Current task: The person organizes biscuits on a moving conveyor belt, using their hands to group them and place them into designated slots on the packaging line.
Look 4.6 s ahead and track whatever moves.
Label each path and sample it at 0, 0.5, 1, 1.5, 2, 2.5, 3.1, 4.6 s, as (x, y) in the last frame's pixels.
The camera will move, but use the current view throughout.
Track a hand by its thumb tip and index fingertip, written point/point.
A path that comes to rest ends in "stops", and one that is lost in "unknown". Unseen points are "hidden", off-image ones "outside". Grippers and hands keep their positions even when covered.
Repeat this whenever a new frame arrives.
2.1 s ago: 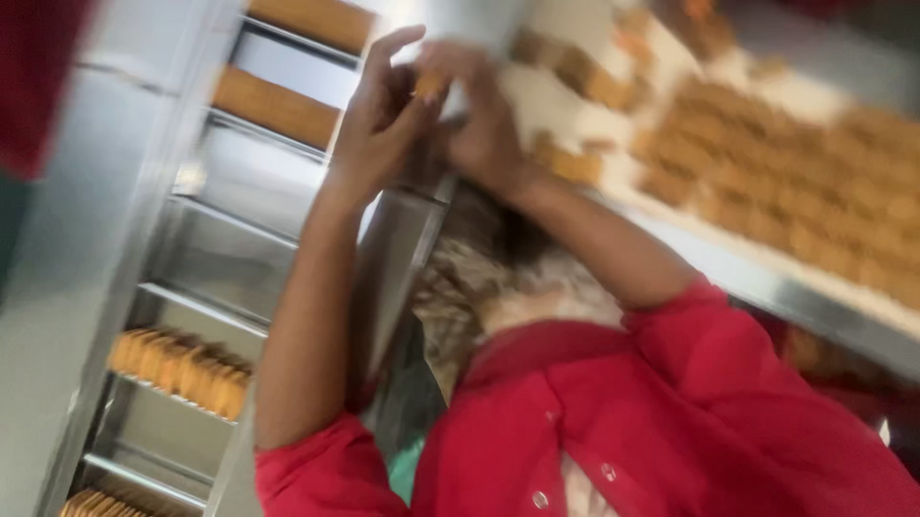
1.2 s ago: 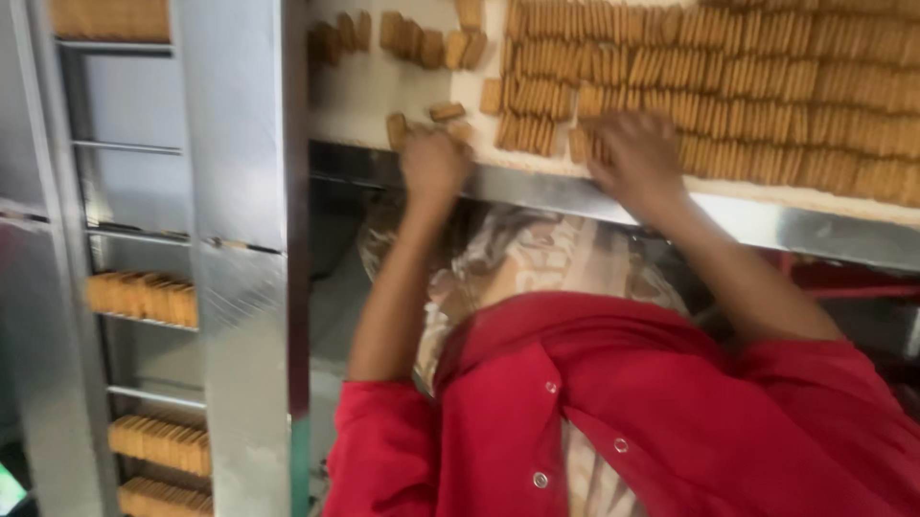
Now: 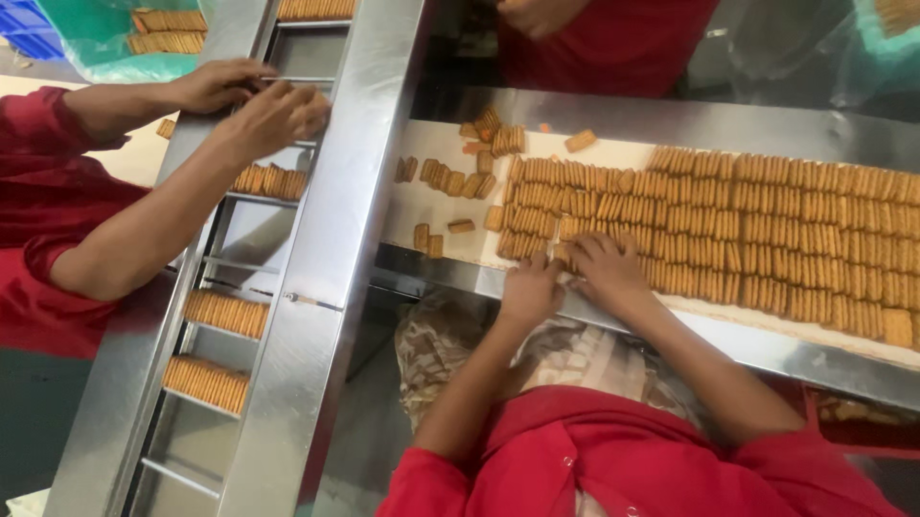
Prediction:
stack of golden biscuits: hidden hidden hidden hidden hidden (600, 277) (595, 278) (246, 389)
left hand: (553, 288)/(555, 268) (495, 258)/(489, 245) (529, 251)/(527, 230) (510, 260)/(501, 247) (540, 270)/(538, 258) (536, 270)/(514, 259) (565, 294)/(554, 259) (245, 325)/(250, 324)
right hand: (574, 285)/(568, 245) (547, 293)/(542, 241) (544, 340)/(463, 299) (550, 381)/(535, 355) (562, 387)/(545, 357) (638, 302)/(659, 270) (631, 301)/(635, 265) (276, 433)/(241, 388)

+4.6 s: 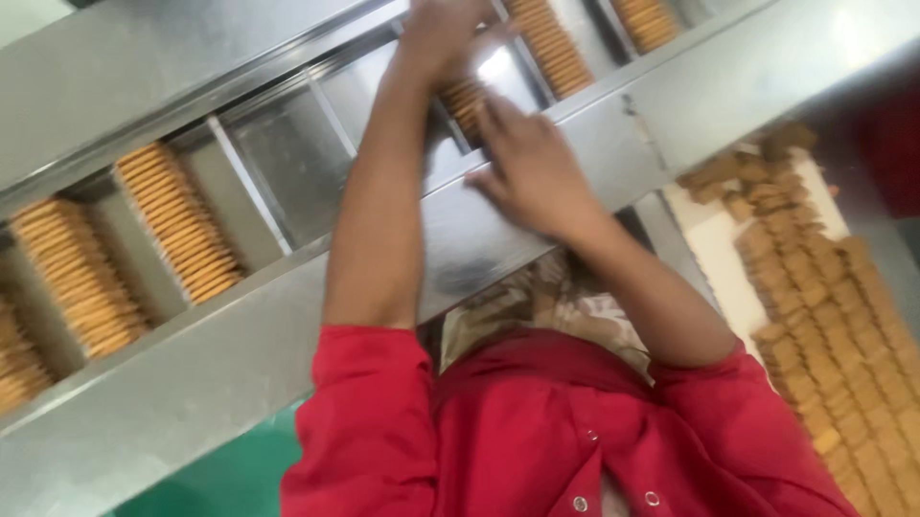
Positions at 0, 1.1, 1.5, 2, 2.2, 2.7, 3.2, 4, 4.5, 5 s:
stack of golden biscuits: (463, 103) (460, 74) (475, 54) (554, 35) hidden hidden hidden hidden hidden hidden
stack of golden biscuits: hidden (805, 293) (805, 293) (805, 293) (805, 293) (733, 257) (693, 245) (406, 70) (530, 116) hidden
left hand: (506, 34)/(486, 30) (470, 16)/outside (489, 36)/outside (519, 121)/(541, 76) (583, 172)/(611, 153) (645, 214)/(677, 194) (619, 221)/(648, 204) (383, 50)/(353, 15) (470, 118)/(491, 100) (637, 251)/(678, 225)
right hand: (466, 184)/(484, 106) (432, 175)/(446, 127) (433, 193)/(443, 142) (448, 278)/(446, 236) (530, 302)/(536, 265) (661, 296)/(712, 269) (647, 262)/(681, 227) (414, 120)/(445, 63) (480, 313)/(500, 245) (669, 332)/(724, 307)

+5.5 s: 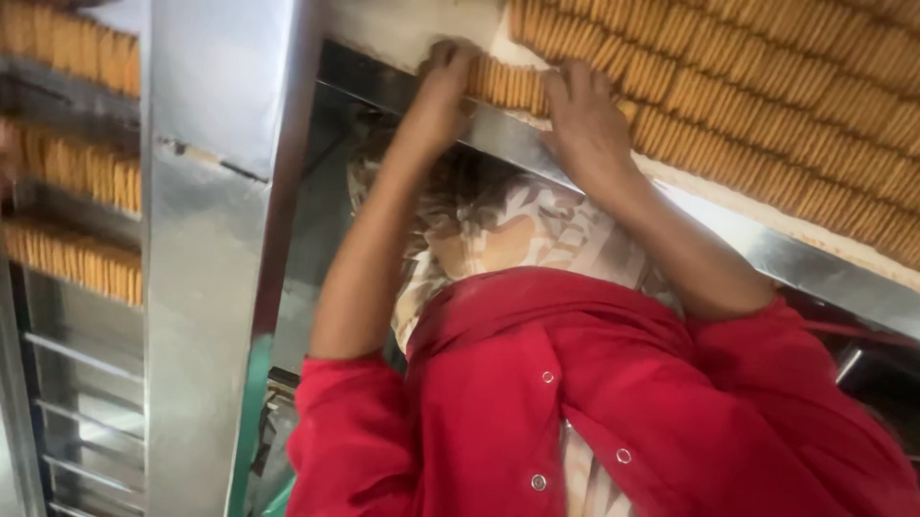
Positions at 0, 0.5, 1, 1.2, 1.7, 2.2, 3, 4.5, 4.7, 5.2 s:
stack of golden biscuits: (509, 86) (438, 86) (86, 207) (54, 170) hidden hidden hidden hidden hidden hidden
stack of golden biscuits: hidden hidden hidden hidden hidden (538, 27) (521, 64) (32, 349) (74, 297) hidden
small bunch of biscuits: hidden hidden hidden hidden hidden hidden hidden hidden (186, 344) (536, 84)
left hand: (463, 93)/(477, 51) (407, 99)/(382, 59) (52, 180)/(36, 181) (154, 175)/(127, 167) (189, 102)/(186, 91) (466, 54)/outside (485, 74)/(489, 29) (82, 397)/(35, 394) (179, 363)/(157, 325) (526, 107)/(509, 81)
right hand: (542, 138)/(548, 78) (446, 131)/(436, 58) (134, 313)/(83, 212) (296, 266)/(251, 186) (549, 106)/(554, 96) (581, 103)/(610, 29) (531, 89)/(531, 31) (133, 362)/(123, 351) (213, 354)/(189, 351) (610, 187)/(658, 117)

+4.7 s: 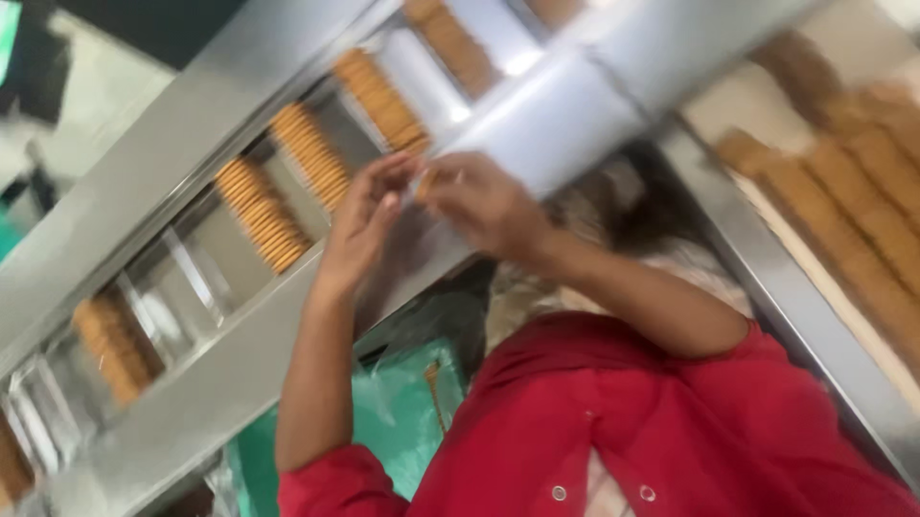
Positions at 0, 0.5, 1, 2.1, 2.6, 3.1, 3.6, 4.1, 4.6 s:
small bunch of biscuits: (425, 185) (754, 160) hidden hidden hidden hidden hidden hidden hidden
stack of golden biscuits: hidden (825, 206) (822, 202) (520, 145) (517, 117) hidden hidden hidden hidden
stack of golden biscuits: hidden hidden hidden hidden hidden (758, 293) (704, 301) (454, 124) hidden
left hand: (404, 200)/(406, 162) (734, 175)/(731, 147) (732, 171)/(770, 143) (529, 175)/(521, 111) (471, 149)/(492, 121) (694, 276)/(715, 245) (677, 295)/(710, 273) (455, 114)/(456, 123) unknown
right hand: (432, 208)/(427, 190) (781, 278)/(873, 231) (839, 248)/(853, 217) (545, 194)/(555, 139) (524, 274)/(546, 207) (784, 365)/(821, 340) (697, 334)/(733, 299) (473, 170)/(488, 128) (521, 266)/(549, 206)

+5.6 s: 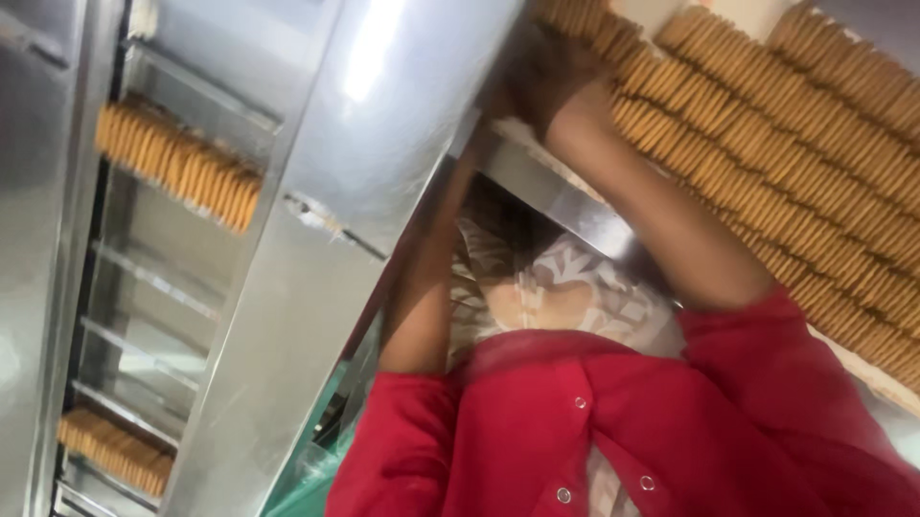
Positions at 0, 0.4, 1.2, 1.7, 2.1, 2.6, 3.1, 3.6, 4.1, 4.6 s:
stack of golden biscuits: (409, 66) (342, 48) hidden hidden hidden hidden hidden hidden hidden hidden
stack of golden biscuits: hidden hidden (729, 202) (666, 186) (665, 196) (659, 157) (653, 162) (614, 131) (218, 104) (249, 55)
left hand: (511, 114)/(519, 75) (337, 53)/(304, 15) (517, 128)/(531, 104) (604, 162)/(616, 140) (642, 164)/(649, 145) (629, 129)/(634, 118) (623, 136)/(632, 117) (572, 109)/(581, 61) (165, 79)/(157, 60) (244, 128)/(222, 112)
right hand: (516, 105)/(530, 74) (385, 114)/(350, 58) (564, 275)/(581, 200) (701, 241)/(732, 199) (666, 240)/(701, 194) (662, 208)/(698, 142) (650, 197)/(673, 146) (580, 185)/(612, 145) (310, 132)/(268, 59) (318, 75)/(331, 35)

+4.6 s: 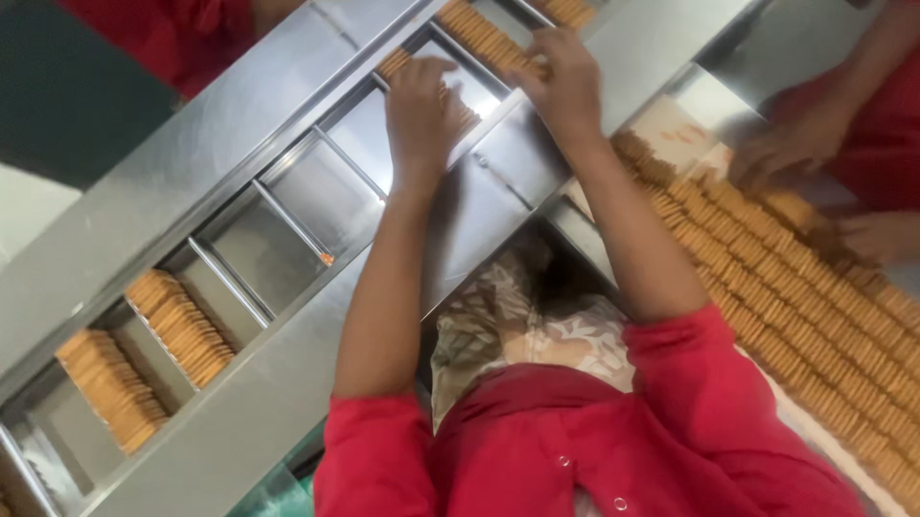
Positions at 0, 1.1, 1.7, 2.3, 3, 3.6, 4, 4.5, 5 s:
stack of golden biscuits: hidden (624, 185) (726, 200) (301, 172) hidden hidden hidden hidden hidden
stack of golden biscuits: hidden hidden hidden hidden (663, 232) (641, 266) (459, 221) (232, 209) hidden
left hand: (460, 86)/(456, 67) (463, 55)/(547, 82) (680, 204)/(697, 153) (275, 140)/(260, 136) (578, 239)/(600, 210) (622, 241)/(634, 227) (445, 210)/(422, 173) (194, 190)/(173, 179) (548, 231)/(545, 213)
right hand: (509, 80)/(535, 57) (615, 209)/(620, 186) (690, 214)/(715, 173) (321, 226)/(331, 134) (611, 316)/(650, 267) (637, 301)/(663, 272) (479, 258)/(483, 199) (334, 355)/(312, 275) (586, 273)/(614, 231)

